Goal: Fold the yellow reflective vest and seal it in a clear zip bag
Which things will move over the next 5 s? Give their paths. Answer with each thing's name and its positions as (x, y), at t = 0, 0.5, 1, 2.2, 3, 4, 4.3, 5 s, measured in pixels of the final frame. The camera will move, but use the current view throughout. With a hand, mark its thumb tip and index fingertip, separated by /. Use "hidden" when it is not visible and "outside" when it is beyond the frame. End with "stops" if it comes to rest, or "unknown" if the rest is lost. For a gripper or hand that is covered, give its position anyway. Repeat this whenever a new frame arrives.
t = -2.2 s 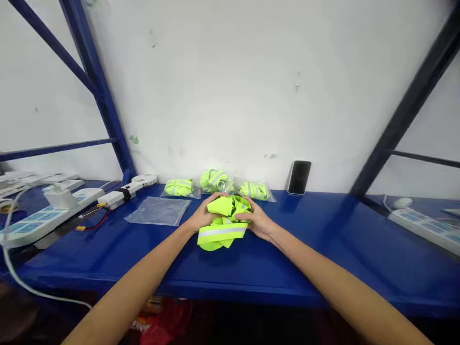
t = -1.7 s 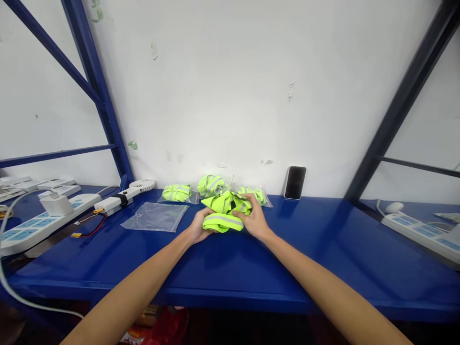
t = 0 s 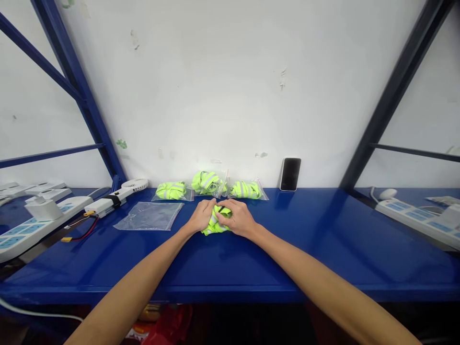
yellow reflective vest: (216, 220) (211, 218) (210, 222) (228, 208) (215, 217) (218, 215) (218, 216) (217, 218)
clear zip bag: (149, 216) (149, 216) (149, 216) (143, 217) (154, 212) (173, 213) (168, 211) (177, 217)
right hand: (217, 213)/(215, 207) (209, 222)/(207, 200) (207, 230)/(204, 205) (224, 205)/(228, 197) (214, 215)/(216, 205) (217, 215)/(218, 203) (215, 217)/(218, 204) (214, 216)/(213, 206)

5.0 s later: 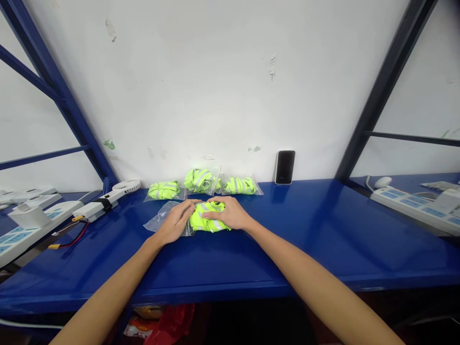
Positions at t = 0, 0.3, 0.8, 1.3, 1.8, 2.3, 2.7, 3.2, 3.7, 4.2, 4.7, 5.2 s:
yellow reflective vest: (208, 217) (209, 217) (211, 216) (211, 211) (214, 210) (214, 214) (213, 213) (215, 210) (213, 210) (212, 211) (201, 218) (206, 209)
clear zip bag: (165, 218) (167, 215) (168, 213) (172, 211) (174, 211) (176, 216) (173, 216) (176, 215) (177, 217) (173, 215) (170, 222) (177, 209)
left hand: (195, 206)/(200, 210) (200, 205)/(205, 207) (211, 236)/(207, 194) (217, 232)/(211, 196) (217, 225)/(212, 193) (219, 232)/(215, 202) (215, 234)/(214, 201) (212, 227)/(211, 198) (214, 230)/(209, 201) (216, 229)/(210, 197) (201, 229)/(200, 212) (210, 218)/(207, 204)
right hand: (205, 215)/(205, 204) (203, 212)/(206, 203) (213, 201)/(210, 208) (214, 198)/(217, 199) (222, 195)/(224, 197) (218, 197)/(220, 199) (212, 219)/(211, 201) (216, 213)/(216, 195) (214, 212)/(214, 193) (212, 214)/(211, 200) (205, 232)/(200, 222) (210, 217)/(204, 199)

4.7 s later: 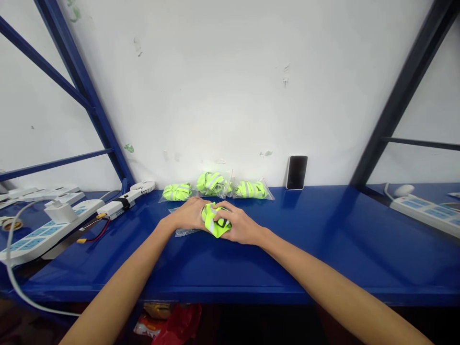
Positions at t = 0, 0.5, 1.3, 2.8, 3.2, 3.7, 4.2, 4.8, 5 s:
yellow reflective vest: (215, 219) (220, 211) (219, 215) (223, 223) (219, 215) (218, 214) (218, 215) (211, 207) (211, 210)
clear zip bag: (187, 222) (192, 210) (193, 207) (199, 210) (203, 213) (205, 212) stops
left hand: (215, 230)/(213, 214) (224, 221)/(220, 206) (221, 215)/(223, 210) (230, 225)/(231, 212) (229, 223)/(226, 205) (233, 215)/(229, 213) (218, 210)/(222, 203) (210, 208)/(215, 190) (211, 210)/(221, 196)
right hand: (220, 233)/(215, 224) (224, 219)/(218, 202) (223, 219)/(219, 210) (220, 214)/(218, 207) (223, 216)/(218, 203) (221, 212)/(223, 208) (226, 218)/(226, 213) (232, 204)/(229, 206) (227, 209)/(226, 203)

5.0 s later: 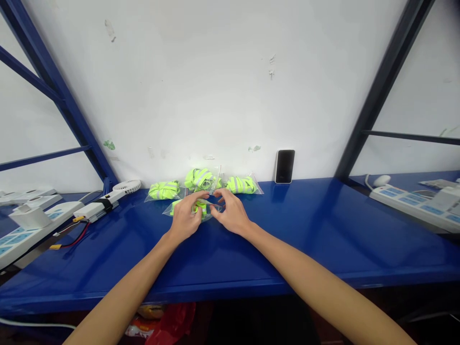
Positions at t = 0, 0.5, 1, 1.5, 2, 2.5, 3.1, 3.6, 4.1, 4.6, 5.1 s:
yellow reflective vest: (197, 208) (196, 208) (199, 206) (184, 209) (182, 211) stops
clear zip bag: (193, 208) (194, 208) (197, 206) (184, 209) stops
left hand: (197, 208)/(208, 193) (190, 205)/(201, 194) (199, 206)/(203, 196) (200, 204)/(205, 202) (201, 200)/(203, 197) (202, 199)/(202, 198) (204, 206)/(207, 196) (203, 203)/(205, 201) (203, 198)/(204, 198) stops
right hand: (214, 206)/(213, 200) (207, 217)/(197, 206) (214, 206)/(215, 213) (204, 224)/(204, 212) (204, 217)/(209, 219) (206, 215)/(209, 217) (205, 215)/(207, 222) (208, 213)/(208, 218) (203, 212)/(198, 213) (203, 208)/(200, 210) (205, 208)/(206, 206)

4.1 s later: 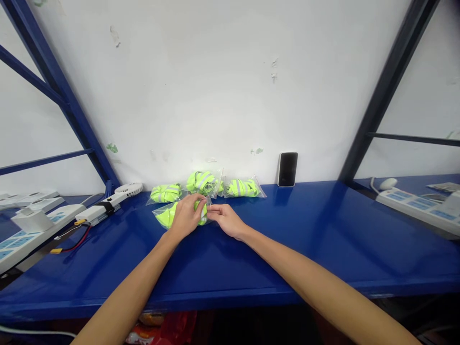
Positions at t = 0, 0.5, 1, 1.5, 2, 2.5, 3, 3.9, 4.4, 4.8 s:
right hand: (205, 216)/(200, 217) (205, 212)/(203, 214) (208, 211)/(208, 210) (208, 210)/(208, 211) (209, 210)/(208, 212) (208, 211)/(208, 211) (208, 210)/(207, 210) stops

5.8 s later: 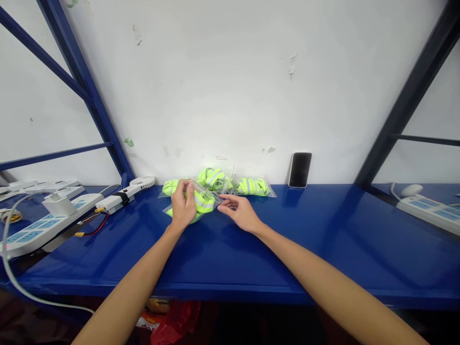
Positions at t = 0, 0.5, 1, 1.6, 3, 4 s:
yellow reflective vest: (195, 203) (199, 206) (204, 203) (204, 203) (208, 214) (230, 242)
clear zip bag: (195, 201) (199, 204) (204, 201) (204, 201) (208, 214) (230, 243)
left hand: (193, 185)/(197, 189) (201, 188)/(203, 188) (213, 198)/(204, 177) (214, 199)/(204, 178) (226, 197)/(220, 199) (234, 207)/(229, 214)
right hand: (218, 209)/(217, 195) (221, 205)/(214, 204) (225, 200)/(222, 202) (226, 201)/(224, 204) (233, 195)/(229, 199) (230, 206)/(233, 213)

